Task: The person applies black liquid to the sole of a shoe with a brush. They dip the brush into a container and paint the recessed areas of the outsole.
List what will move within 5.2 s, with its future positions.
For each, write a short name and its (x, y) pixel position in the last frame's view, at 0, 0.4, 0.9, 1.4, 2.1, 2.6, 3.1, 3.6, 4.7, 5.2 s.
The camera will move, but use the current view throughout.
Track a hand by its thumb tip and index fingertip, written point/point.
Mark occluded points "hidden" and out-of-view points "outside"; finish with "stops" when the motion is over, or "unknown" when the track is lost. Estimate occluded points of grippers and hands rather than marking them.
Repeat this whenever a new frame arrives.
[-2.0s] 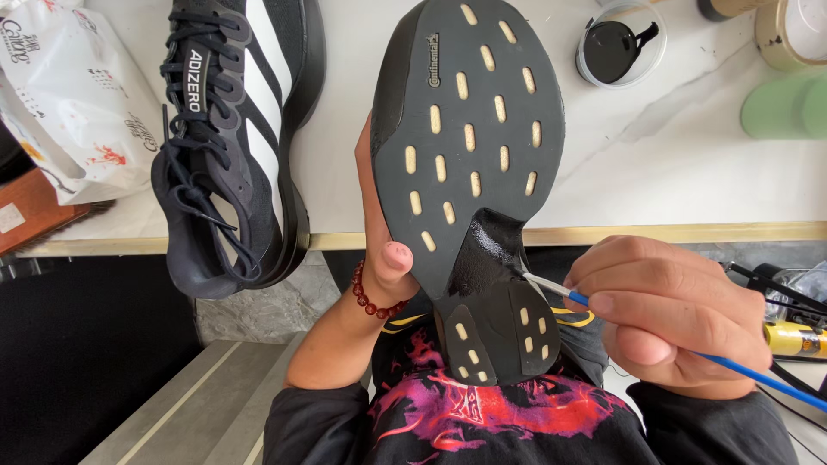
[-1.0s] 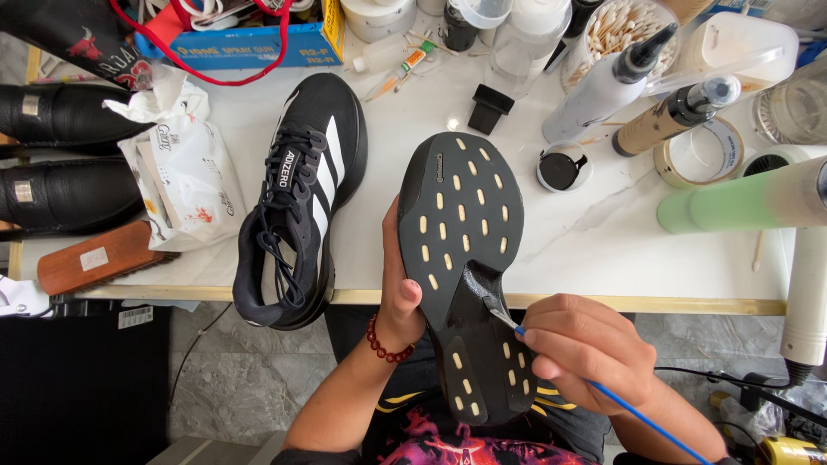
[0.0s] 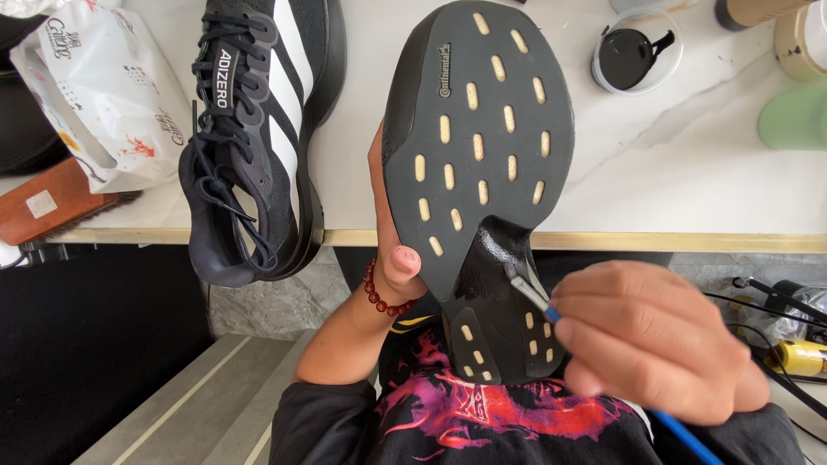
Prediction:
blue-handled paintbrush: (620, 377) (618, 379) (612, 387) (659, 316) (664, 291) (674, 293) (688, 296) (668, 333) (640, 353) (684, 355)
right hand: (560, 385)/(577, 315) (561, 399)/(579, 324) (565, 415)/(576, 343) (611, 318)/(594, 288) (651, 289)/(618, 275) (666, 307)/(621, 277) (672, 313)/(631, 283) (600, 344)/(594, 279) (558, 361)/(575, 288) (637, 385)/(612, 316)

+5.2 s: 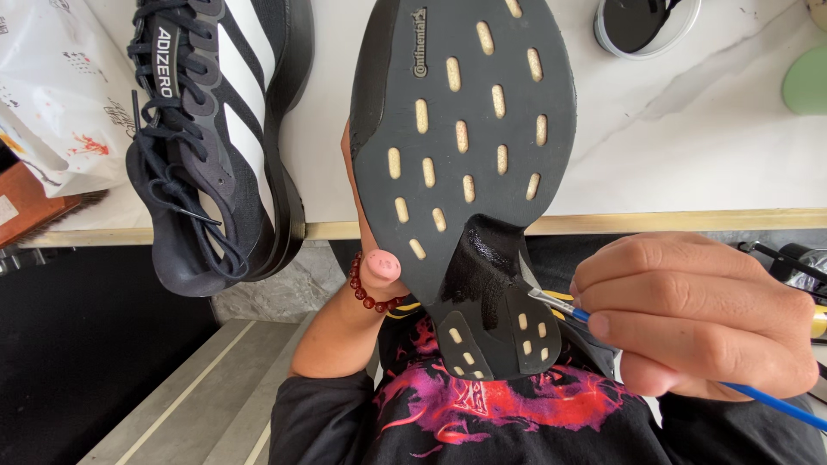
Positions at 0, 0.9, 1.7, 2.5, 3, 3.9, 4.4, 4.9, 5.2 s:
black running shoe with slotted sole: (469, 182) (463, 184) (463, 186) (463, 175) (461, 166) (449, 171) (445, 136) stops
blue-handled paintbrush: (678, 360) (684, 318) (674, 319) (647, 355) (627, 417) (600, 416) (662, 347) (623, 387) (605, 374)
left hand: (410, 253)/(398, 125) (412, 237)/(398, 134) (408, 234)/(397, 131) (381, 259)/(369, 102) (382, 249)/(365, 95) (372, 255)/(355, 85) (355, 205)/(350, 45) (355, 206)/(343, 41) (360, 205)/(346, 39)
right hand: (626, 395)/(600, 314) (678, 353)/(633, 298) (633, 354)/(600, 294) (615, 391)/(590, 315) (571, 441)/(569, 361) (516, 412)/(536, 341) (574, 329)/(565, 268) (517, 375)/(521, 308) (495, 350)/(511, 282)

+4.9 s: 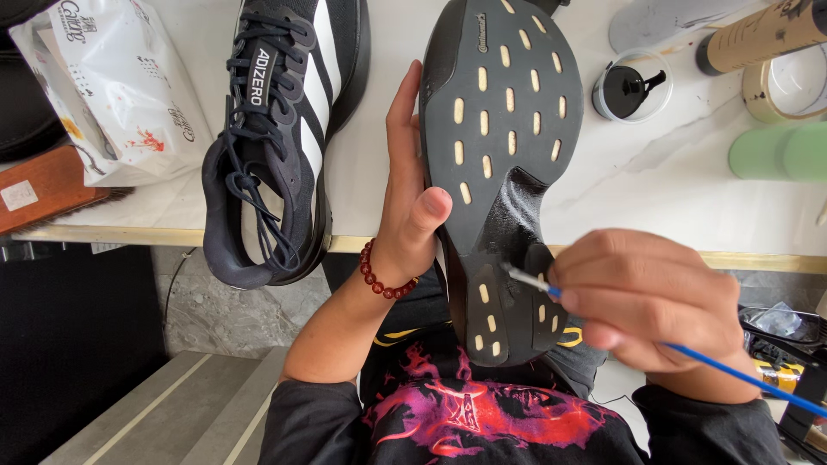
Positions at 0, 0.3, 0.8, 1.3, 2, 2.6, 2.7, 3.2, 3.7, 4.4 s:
blue-handled paintbrush: (663, 342) (650, 333) (620, 357) (633, 335) (630, 336) (643, 333) (649, 305) (649, 301) (615, 335) (584, 352)
left hand: (437, 202)/(414, 79) (440, 202)/(414, 79) (447, 215)/(414, 80) (445, 221)/(415, 78) (452, 220)/(416, 81) stops
right hand: (580, 336)/(571, 292) (560, 317)/(565, 271) (544, 348)/(558, 295) (547, 320)/(564, 269) (563, 339)/(564, 281) (573, 327)/(574, 268) (568, 300)/(581, 246) (557, 280)/(578, 233) (552, 333)/(570, 275) (527, 367)/(550, 301)

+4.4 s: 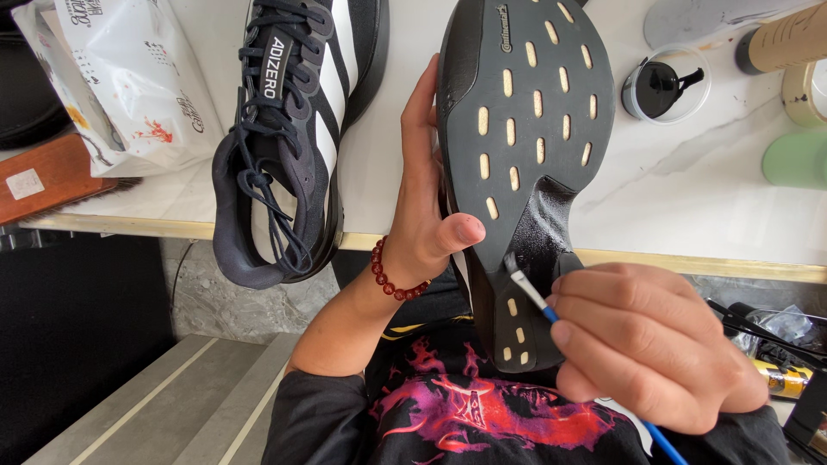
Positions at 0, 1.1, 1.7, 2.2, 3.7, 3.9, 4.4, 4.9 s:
black running shoe with slotted sole: (525, 165) (518, 183) (515, 183) (521, 165) stops
blue-handled paintbrush: (607, 375) (818, 118) (813, 126) (676, 302) (662, 309) (663, 282) (650, 323) (648, 312)
left hand: (475, 233)/(431, 69) (471, 234)/(414, 82) (475, 231)/(419, 82) (483, 235)/(421, 71) (492, 237)/(427, 77) stops
right hand: (546, 387)/(572, 318) (756, 94)/(731, 116) (792, 106)/(750, 126) (678, 303)/(638, 294) (670, 303)/(636, 284) (677, 288)/(638, 278) (652, 318)/(616, 288) (646, 310)/(617, 285)

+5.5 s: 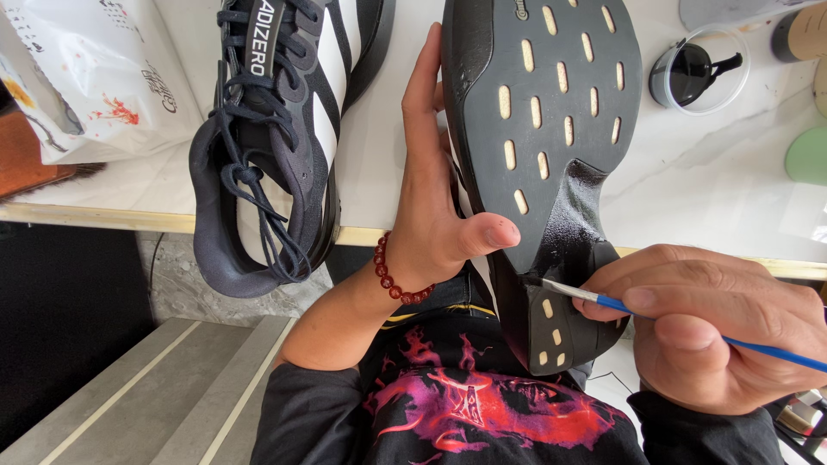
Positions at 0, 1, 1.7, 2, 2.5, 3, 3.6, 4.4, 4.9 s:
black running shoe with slotted sole: (543, 152) (545, 153) (546, 151) (542, 152) (541, 155) (544, 157) (559, 159) (570, 185) (577, 193)
blue-handled paintbrush: (682, 325) (689, 310) (692, 315) (685, 316) (691, 305) (689, 304) (779, 253) (732, 294) (734, 291)
left hand: (509, 237)/(429, 50) (513, 235)/(433, 49) (513, 233)/(433, 48) (512, 233)/(431, 49) (509, 234)/(431, 45) (512, 238)/(434, 50) (602, 248)/(479, 49) (595, 266)/(494, 83) (582, 276)/(492, 90)
right hand: (678, 311)/(642, 286) (703, 289)/(653, 283) (708, 324)/(660, 292) (688, 312)/(652, 291) (706, 310)/(664, 285) (703, 322)/(639, 300) outside/(804, 237) (774, 297)/(700, 290) (773, 292)/(700, 286)

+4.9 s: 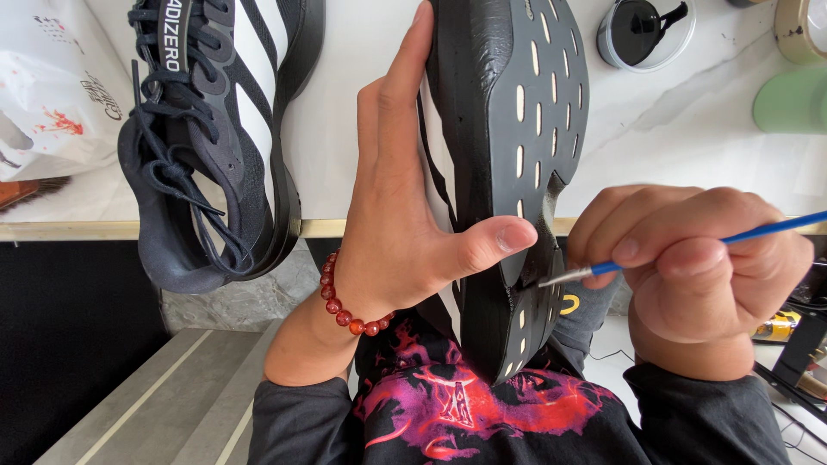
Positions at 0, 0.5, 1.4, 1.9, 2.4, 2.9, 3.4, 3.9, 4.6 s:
black running shoe with slotted sole: (504, 165) (501, 175) (499, 179) (508, 183) (504, 187) (506, 186) (509, 186) (509, 188) (498, 184)
blue-handled paintbrush: (675, 252) (681, 231) (669, 283) (683, 259) (676, 311) (669, 325) (664, 312) (674, 313) (666, 328)
left hand: (521, 253)/(403, 67) (508, 253)/(397, 68) (499, 271)/(389, 76) (500, 279)/(396, 80) (501, 282)/(389, 74) (496, 283)/(395, 88) (496, 285)/(397, 88) (496, 288)/(395, 85) (496, 287)/(377, 76)
right hand: (705, 249)/(648, 250) (698, 218)/(639, 236) (681, 282)/(623, 289) (711, 256)/(648, 260) (698, 314)/(632, 303) (684, 333)/(622, 318) (680, 320)/(625, 305) (725, 324)/(652, 296) (698, 344)/(626, 298)

